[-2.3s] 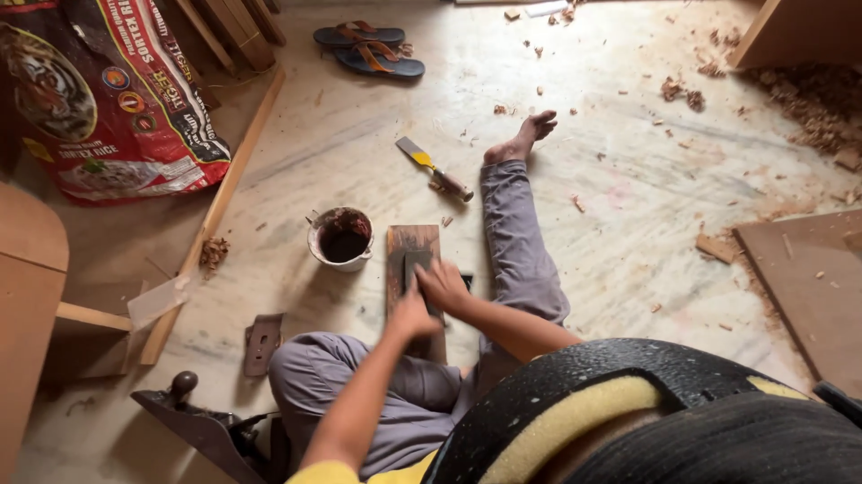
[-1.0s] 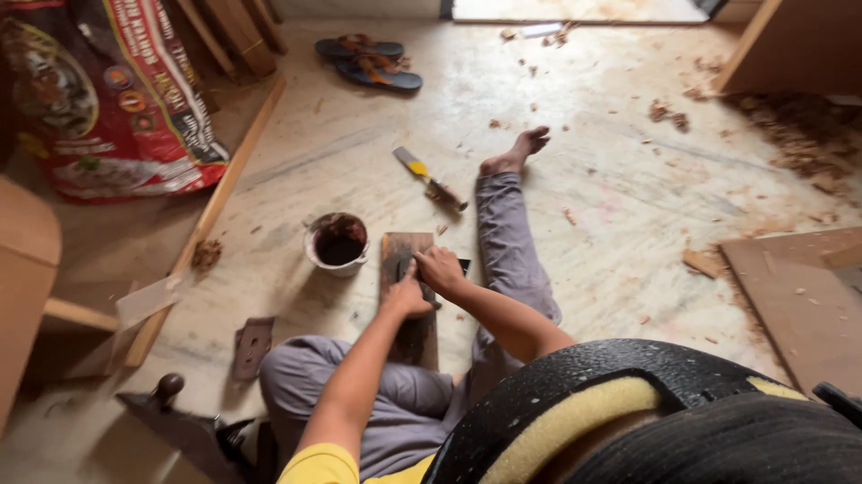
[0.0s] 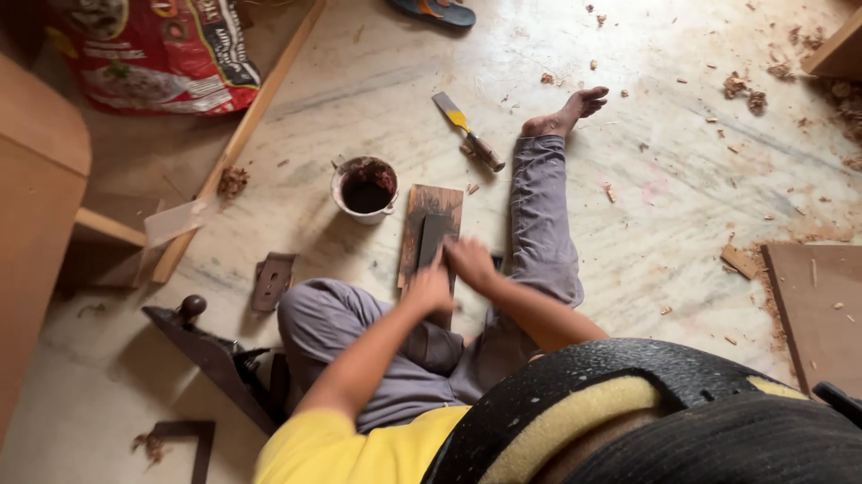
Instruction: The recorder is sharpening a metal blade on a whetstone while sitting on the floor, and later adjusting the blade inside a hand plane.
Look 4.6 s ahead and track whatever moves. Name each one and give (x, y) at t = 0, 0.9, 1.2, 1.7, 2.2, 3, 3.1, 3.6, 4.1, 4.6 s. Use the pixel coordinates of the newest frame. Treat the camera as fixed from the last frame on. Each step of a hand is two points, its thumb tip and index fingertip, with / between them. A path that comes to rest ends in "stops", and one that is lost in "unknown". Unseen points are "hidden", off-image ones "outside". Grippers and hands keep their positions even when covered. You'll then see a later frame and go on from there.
slotted metal plane blade: (490, 263) (486, 263) (482, 237) (480, 237) (479, 249) (482, 236) (489, 253) (491, 269) (483, 265) (482, 261)
left hand: (455, 304)/(438, 264) (452, 296)/(438, 259) (455, 276)/(436, 249) (462, 282)/(440, 240) (459, 289)/(431, 237) (463, 277)/(441, 253) (466, 294)/(440, 263) (469, 306)/(441, 266) (463, 310)/(434, 265) (466, 312)/(431, 274)
right hand: (449, 251)/(447, 236) (446, 252)/(445, 230) (442, 234)/(444, 217) (445, 239)/(443, 218) (443, 247)/(440, 227) (449, 238)/(444, 218) (452, 250)/(446, 230) (451, 258)/(448, 237) (442, 262)/(435, 239) (443, 262)/(435, 243)

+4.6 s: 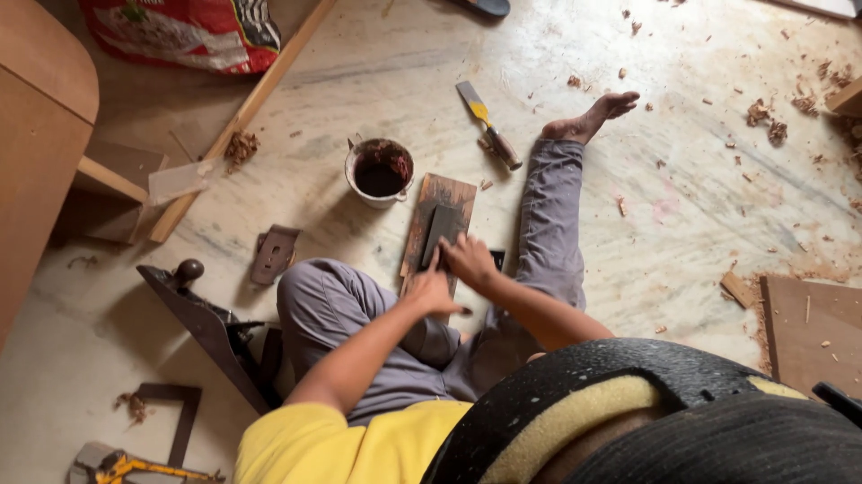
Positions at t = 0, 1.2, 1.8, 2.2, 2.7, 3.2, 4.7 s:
slotted metal plane blade: (490, 258) (496, 251) (499, 265) (496, 258) (488, 248) (478, 229) (457, 266)
left hand: (469, 308)/(436, 265) (471, 295)/(446, 262) (477, 304)/(455, 252) (468, 300)/(445, 254) (456, 292)/(437, 243) (447, 276)/(428, 238) (456, 281)/(451, 263)
right hand: (450, 254)/(443, 234) (455, 243)/(455, 223) (458, 256)/(457, 236) (456, 246)/(452, 224) (446, 243)/(442, 220) (437, 224)/(433, 203) (442, 284)/(451, 265)

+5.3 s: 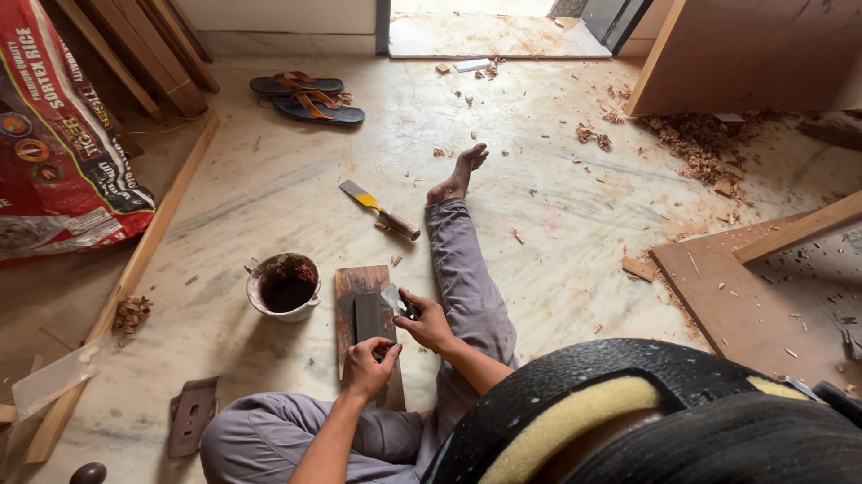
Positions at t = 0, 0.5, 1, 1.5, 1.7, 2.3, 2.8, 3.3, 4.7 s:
slotted metal plane blade: (400, 302) (399, 309) (397, 310) (391, 316) (388, 318) (388, 316) (404, 327) (399, 311) (397, 305)
left hand: (399, 345)/(393, 344) (401, 346)/(395, 345) (402, 347)/(397, 349) (404, 349)/(397, 350) (404, 349)/(397, 350) (404, 350)/(397, 351) (411, 352)/(397, 349) (416, 350)/(407, 352) (413, 344)/(403, 344)
right hand: (397, 322)/(401, 289) (392, 314)/(390, 298) (388, 317)/(388, 299) (386, 329)/(389, 308) (386, 332)/(388, 307) (385, 333)/(387, 306) (388, 318)/(386, 312) (399, 303)/(386, 289) (401, 301)/(408, 319)

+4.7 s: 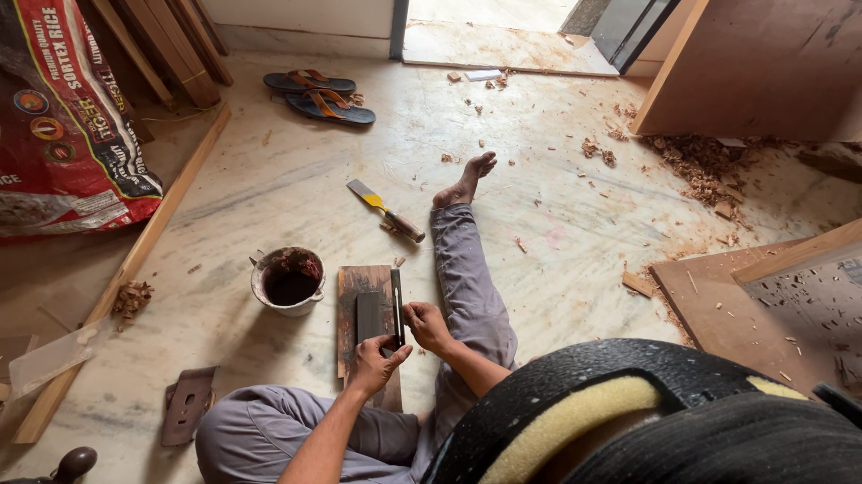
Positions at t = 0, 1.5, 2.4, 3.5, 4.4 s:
slotted metal plane blade: (397, 308) (405, 316) (405, 313) (396, 302) (313, 269)
right hand: (402, 304)/(407, 322) (409, 327)/(406, 327) (410, 327)/(421, 334) (406, 300)/(404, 297) (313, 266)/(314, 260)

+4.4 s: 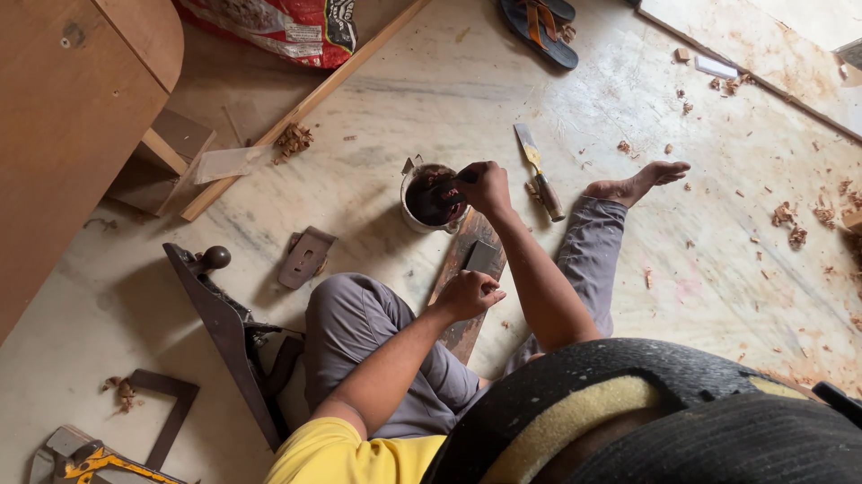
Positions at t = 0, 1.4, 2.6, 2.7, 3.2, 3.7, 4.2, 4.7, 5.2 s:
slotted metal plane blade: (454, 186) (535, 247) (577, 274) (570, 278) (536, 278) (542, 261) (542, 265) (544, 279) (542, 284)
left hand: (503, 294)/(496, 288) (465, 265)/(466, 266) (490, 257)/(483, 258) (497, 256)/(489, 257) (505, 251)/(497, 257) (500, 242)/(495, 248) (496, 241)/(485, 251) (493, 243)/(483, 247) (499, 250)/(489, 256)
right hand: (456, 183)/(458, 177) (544, 241)/(545, 238) (558, 289)/(571, 274) (559, 288)/(569, 276) (550, 285)/(548, 277) (547, 275)/(547, 262) (539, 278)/(543, 262) (543, 279)/(545, 273) (562, 278)/(521, 259)

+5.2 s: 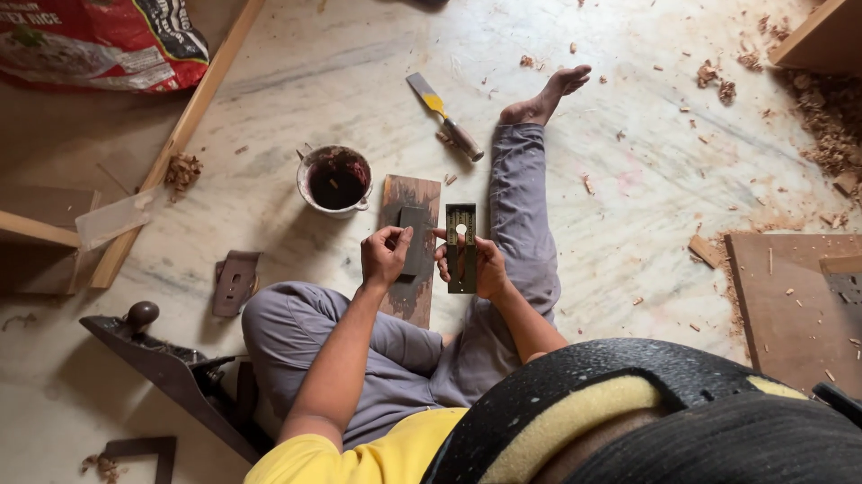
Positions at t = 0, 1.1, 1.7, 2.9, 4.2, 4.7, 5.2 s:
slotted metal plane blade: (461, 247) (432, 253) (449, 259) stops
left hand: (411, 229)/(407, 237) (416, 235)/(410, 221) (415, 234)/(418, 222) (412, 231)/(405, 216) (412, 232)/(409, 222) (402, 227)/(406, 214) (396, 225)/(409, 205)
right hand: (475, 236)/(434, 230) (437, 264)/(422, 251) (462, 241)/(443, 244) (443, 259)/(426, 248) (454, 245)/(435, 251) stops

